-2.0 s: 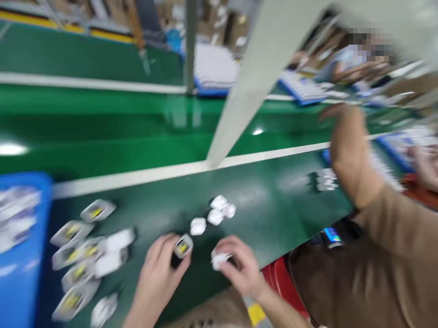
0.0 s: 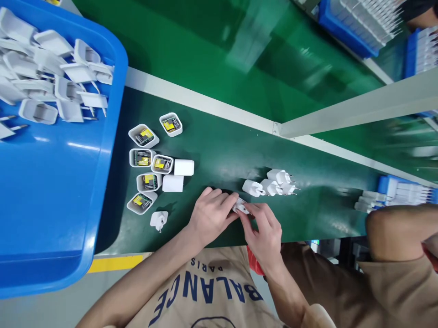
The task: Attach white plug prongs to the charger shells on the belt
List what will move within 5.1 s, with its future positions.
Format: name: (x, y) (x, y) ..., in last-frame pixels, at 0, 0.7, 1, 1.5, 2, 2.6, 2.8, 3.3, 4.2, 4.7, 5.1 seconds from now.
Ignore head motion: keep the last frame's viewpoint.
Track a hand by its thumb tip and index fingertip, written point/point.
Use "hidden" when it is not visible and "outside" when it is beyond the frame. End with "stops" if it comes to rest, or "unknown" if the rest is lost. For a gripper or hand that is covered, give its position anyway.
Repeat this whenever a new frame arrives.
white charger shell: (237, 207) (236, 206) (253, 208) (279, 217) (279, 217) hidden hidden hidden hidden hidden hidden
white plug prong cap: (242, 207) (242, 209) (258, 210) (292, 221) (292, 221) hidden hidden hidden hidden hidden hidden
white charger shell: hidden outside outside outside outside (215, 197) (219, 209) (229, 203) (227, 204) (236, 198) hidden
white plug prong cap: hidden hidden hidden hidden hidden (166, 258) (200, 241) (246, 215) (231, 203) (240, 196) hidden
left hand: (238, 205)/(238, 198) (236, 208)/(238, 192) (256, 205)/(260, 176) (279, 220)/(270, 164) (56, 127)/(59, 122) (164, 266)/(157, 259) (199, 246)/(194, 246) (223, 205)/(231, 194) (223, 200)/(226, 201) (238, 200)/(236, 193) (121, 172)/(117, 149)
right hand: (242, 210)/(239, 206) (244, 214)/(245, 208) (315, 198)/(317, 178) unknown

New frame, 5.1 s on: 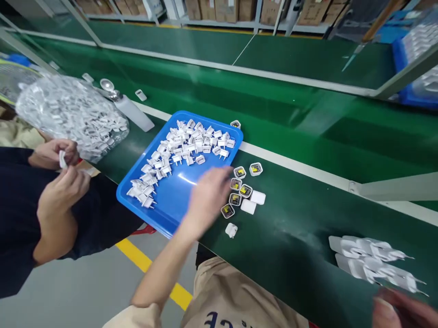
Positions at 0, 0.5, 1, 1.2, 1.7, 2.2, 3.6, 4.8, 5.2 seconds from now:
white charger shell: (256, 169) (256, 169) (259, 168) (287, 213) (296, 247) (297, 249) (308, 264) hidden (324, 232)
white plug prong cap: hidden (238, 199) (317, 257) (324, 274) (304, 252) (301, 252) (310, 252) hidden (334, 236)
white charger shell: (235, 125) (235, 125) (235, 125) (235, 125) (235, 125) (235, 125) (235, 125) (288, 201) (292, 198)
white plug prong cap: hidden hidden hidden hidden hidden hidden hidden (189, 160) (303, 241)
left hand: (237, 185)/(238, 174) (246, 202)/(242, 203) (264, 170)/(264, 165) (293, 211)/(293, 205) (294, 248)/(300, 240) (296, 248)/(299, 241) (328, 271)/(315, 266) (195, 158)/(195, 160) (293, 249)/(306, 234)

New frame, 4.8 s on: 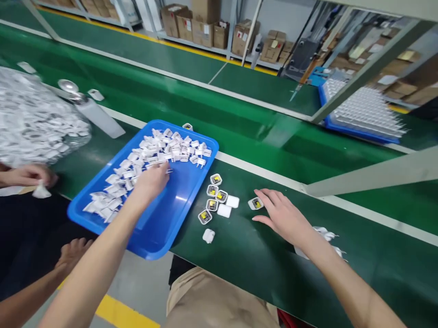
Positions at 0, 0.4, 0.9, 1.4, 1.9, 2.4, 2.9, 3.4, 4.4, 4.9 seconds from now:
white charger shell: (256, 203) (259, 200) (263, 224) (262, 233) (262, 235) (263, 235) (289, 213) stops
white plug prong cap: (166, 169) (266, 237) (278, 233) (266, 232) (265, 233) (266, 233) (295, 213) (297, 216) stops
white charger shell: (188, 127) (188, 127) (188, 127) (188, 127) (188, 127) (188, 127) (188, 127) (261, 156) (253, 236) (253, 236)
left hand: (172, 167)/(172, 169) (261, 243)/(269, 229) (260, 226)/(265, 219) (265, 235)/(267, 231) (265, 234)/(267, 231) (263, 234)/(268, 226) (286, 217)/(296, 208) (263, 158)/(266, 148) (205, 222)/(200, 206) (215, 245)/(218, 239)
right hand: (255, 214)/(255, 195) (263, 240)/(261, 229) (279, 233)/(277, 228) (270, 234)/(265, 231) (269, 232)/(264, 232) (268, 239)/(270, 231) (283, 280)/(283, 263) (289, 285)/(286, 270) (266, 252)/(264, 246) (261, 252)/(258, 247)

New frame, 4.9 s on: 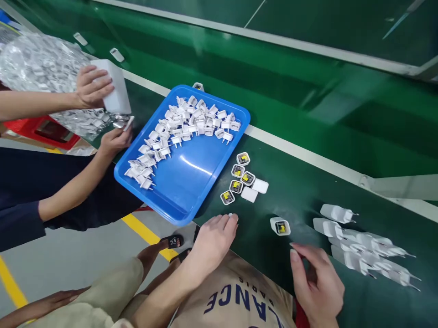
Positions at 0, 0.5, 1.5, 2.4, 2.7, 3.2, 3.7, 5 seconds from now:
white charger shell: (280, 226) (284, 226) (282, 229) (305, 236) (306, 236) (305, 238) hidden hidden
white plug prong cap: (233, 217) (301, 259) (286, 232) (310, 238) (310, 237) (311, 239) hidden hidden
white charger shell: (198, 87) (198, 87) (198, 87) (198, 87) (198, 87) (269, 116) hidden (288, 246)
white charger shell: (227, 197) (227, 197) (227, 197) (227, 197) (227, 197) (227, 197) (229, 198) (263, 230)
left hand: (236, 227)/(239, 221) (294, 265)/(300, 231) (291, 230)/(285, 225) (304, 243)/(308, 228) (310, 242)/(312, 234) (313, 251)/(316, 234) (233, 204)/(231, 193) (260, 230)/(267, 223)
right hand: (290, 248)/(286, 242) (306, 261)/(309, 258) (288, 229)/(287, 228) (407, 290)/outside (348, 149)/(364, 118) (264, 121)/(267, 116) unknown

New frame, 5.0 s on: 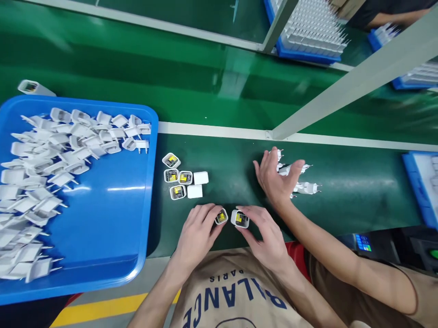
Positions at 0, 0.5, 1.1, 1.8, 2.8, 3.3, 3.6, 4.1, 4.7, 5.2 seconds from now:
white charger shell: (240, 219) (224, 210) (224, 207) (224, 207) (237, 202) (244, 212) (245, 212) (246, 212) (246, 206) (246, 212)
white charger shell: (221, 217) (211, 211) (211, 211) (211, 211) hidden hidden hidden hidden hidden hidden
white plug prong cap: hidden hidden hidden (191, 216) (263, 210) (251, 212) (249, 211) (250, 211) (273, 209) (271, 213)
left hand: (218, 218)/(221, 208) (161, 214)/(145, 200) (71, 197)/(49, 203) (195, 221)/(196, 222) (236, 208)/(241, 194) (244, 211)/(247, 206) (244, 210)/(247, 206) (245, 208)/(247, 205) (253, 209)/(247, 192) (253, 217)/(246, 203)
right hand: (241, 223)/(238, 208) (222, 218)/(222, 199) (244, 209)/(245, 198) (219, 218)/(211, 204) (267, 215)/(264, 209) (252, 211)/(248, 209) (254, 213)/(247, 212) (253, 210)/(249, 211) (271, 206)/(272, 205) (271, 210)/(269, 211)

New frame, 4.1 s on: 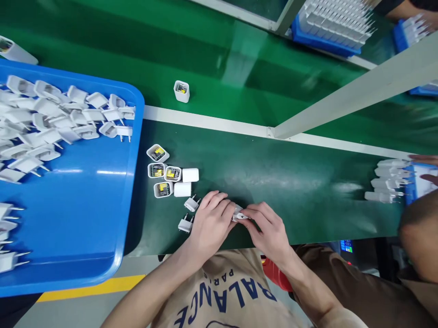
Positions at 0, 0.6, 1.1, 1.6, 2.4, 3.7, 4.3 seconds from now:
white charger shell: (236, 214) (236, 208) (235, 215) (236, 216) (232, 212) (268, 192) (268, 192)
white plug prong cap: (240, 215) (264, 217) (260, 220) (240, 218) (235, 213) (275, 193) (275, 193)
white charger shell: (15, 51) (15, 51) (15, 51) (15, 51) (15, 51) (15, 51) (144, 100)
left hand: (236, 212)/(238, 208) (244, 213)/(240, 194) (243, 221)/(238, 206) (236, 215)/(235, 211) (234, 214)/(233, 213) (205, 214)/(208, 203) (205, 210)/(208, 204)
right hand: (243, 215)/(239, 216) (263, 213)/(265, 211) (263, 218)/(260, 217) (243, 219)/(238, 214) (245, 217)/(236, 216) unknown

